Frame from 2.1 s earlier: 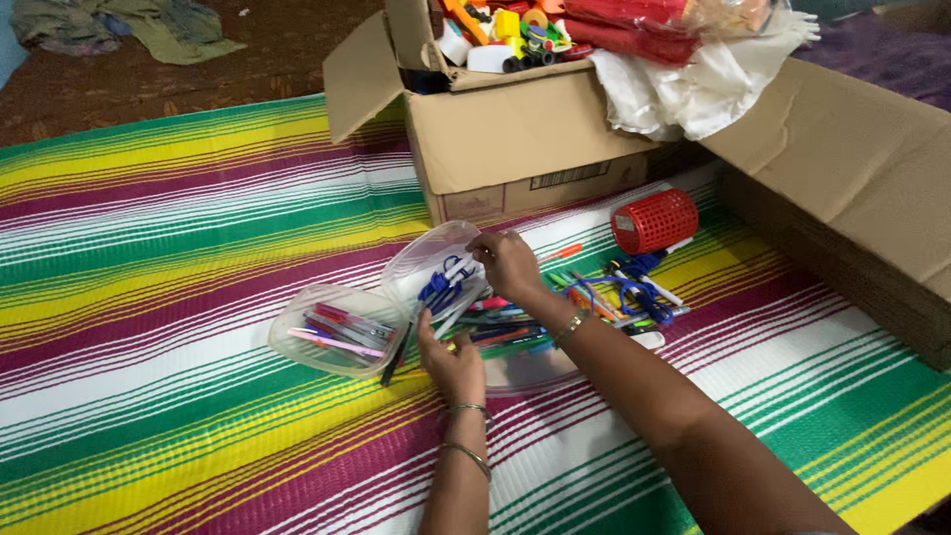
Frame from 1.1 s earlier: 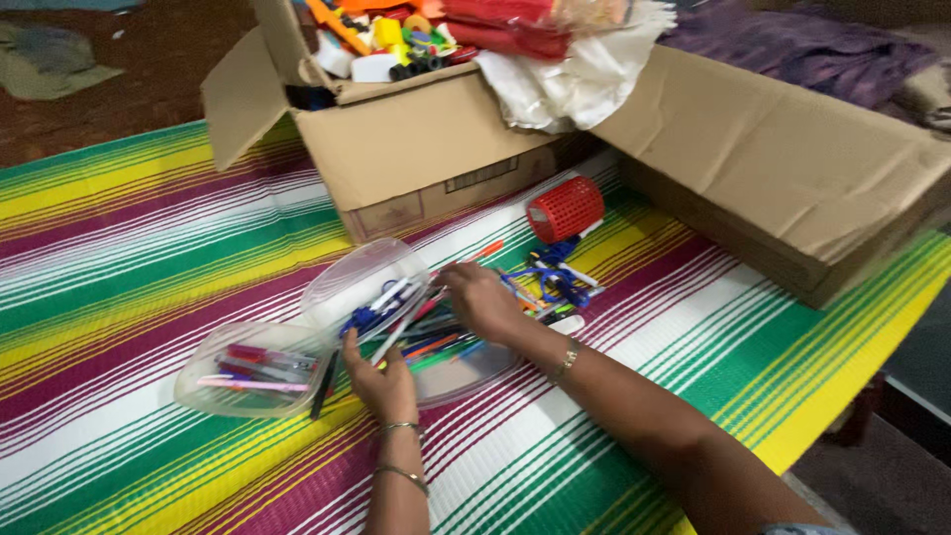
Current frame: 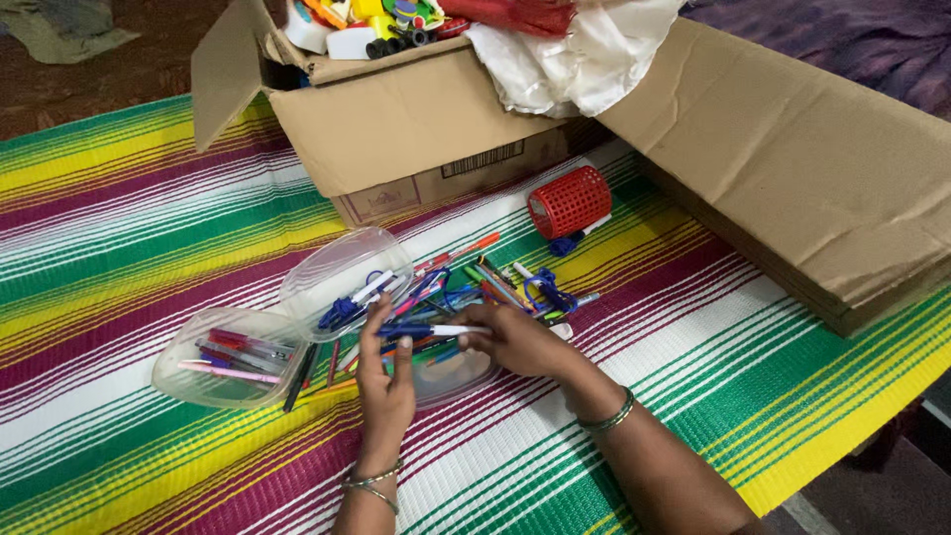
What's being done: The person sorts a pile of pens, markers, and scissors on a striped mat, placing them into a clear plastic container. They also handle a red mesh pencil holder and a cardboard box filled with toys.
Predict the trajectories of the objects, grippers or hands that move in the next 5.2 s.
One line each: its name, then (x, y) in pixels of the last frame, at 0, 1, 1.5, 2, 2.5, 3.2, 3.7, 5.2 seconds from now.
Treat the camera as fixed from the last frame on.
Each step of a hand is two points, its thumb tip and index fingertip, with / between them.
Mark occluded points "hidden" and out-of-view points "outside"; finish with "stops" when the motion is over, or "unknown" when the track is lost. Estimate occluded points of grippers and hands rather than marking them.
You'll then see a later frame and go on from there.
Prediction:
white pen with blue cord: (432, 330) (456, 353) (444, 335) (449, 346) (468, 371) (465, 355) (461, 335) (468, 338)
left hand: (411, 336)/(395, 302) (431, 354)/(419, 308) (426, 353)/(427, 343) (452, 376)/(452, 365) (454, 357)/(453, 371) (454, 359)/(452, 362) (450, 359)/(449, 356) (461, 358)/(456, 355)
right hand: (457, 340)/(449, 328) (462, 350)/(456, 375) (450, 332)/(441, 341) (451, 353)/(437, 335) (489, 368)/(469, 362) (483, 352)/(475, 345) (465, 331)/(458, 322) (480, 338)/(476, 330)

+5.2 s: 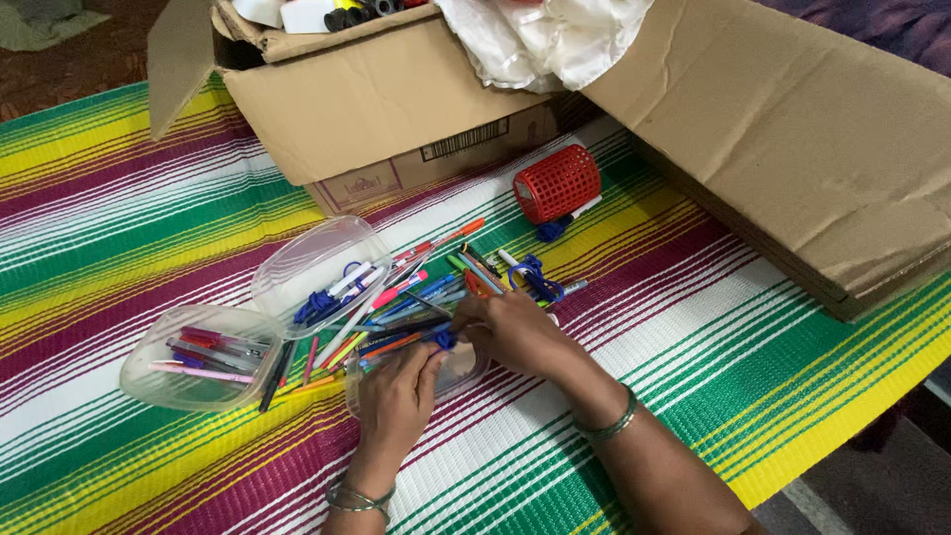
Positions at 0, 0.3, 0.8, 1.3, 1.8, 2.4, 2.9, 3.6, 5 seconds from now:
white pen with blue cord: (446, 337) (450, 364) (456, 358) (432, 330) (436, 356) (424, 365) (432, 323) (471, 280) (334, 307)
left hand: (441, 357)/(436, 353) (429, 357)/(429, 350) (443, 358)/(435, 358) (437, 357)/(435, 348) (433, 353)/(428, 344) (406, 365)/(407, 341) (404, 350)/(416, 343) (334, 348)/(327, 342) (346, 347)/(326, 326)
right hand: (461, 335)/(456, 326) (467, 354)/(456, 351) (465, 348)/(463, 345) (440, 326)/(436, 320) (448, 354)/(444, 346) (427, 371)/(406, 342) (438, 328)/(428, 312) (475, 290)/(470, 274) (336, 300)/(316, 281)

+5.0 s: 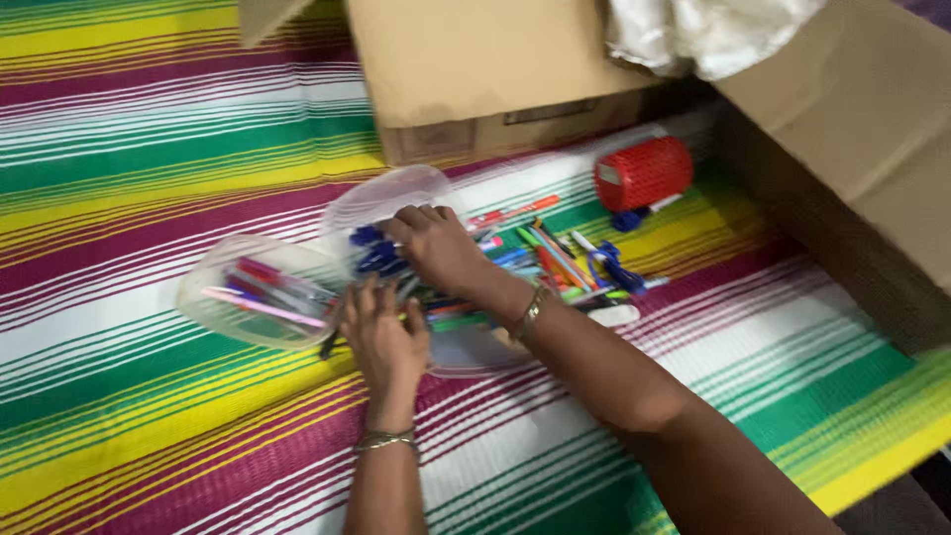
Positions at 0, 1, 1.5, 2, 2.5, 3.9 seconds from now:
white pen with blue cord: (643, 213) (635, 215) (546, 266) (501, 295) (433, 252) (421, 239)
white pen with blue cord: (608, 263) (608, 263) (608, 263) (608, 263) (608, 263) (622, 246)
left hand: (412, 302)/(394, 277) (417, 305)/(404, 282) (500, 305)/(469, 265) (481, 302)/(463, 275) (401, 305)/(362, 278) (442, 309)/(431, 277)
right hand: (406, 251)/(388, 227) (620, 238)/(627, 205) (552, 275)/(548, 253) (543, 298)/(538, 283) (477, 249)/(470, 236) (605, 261)/(617, 238)

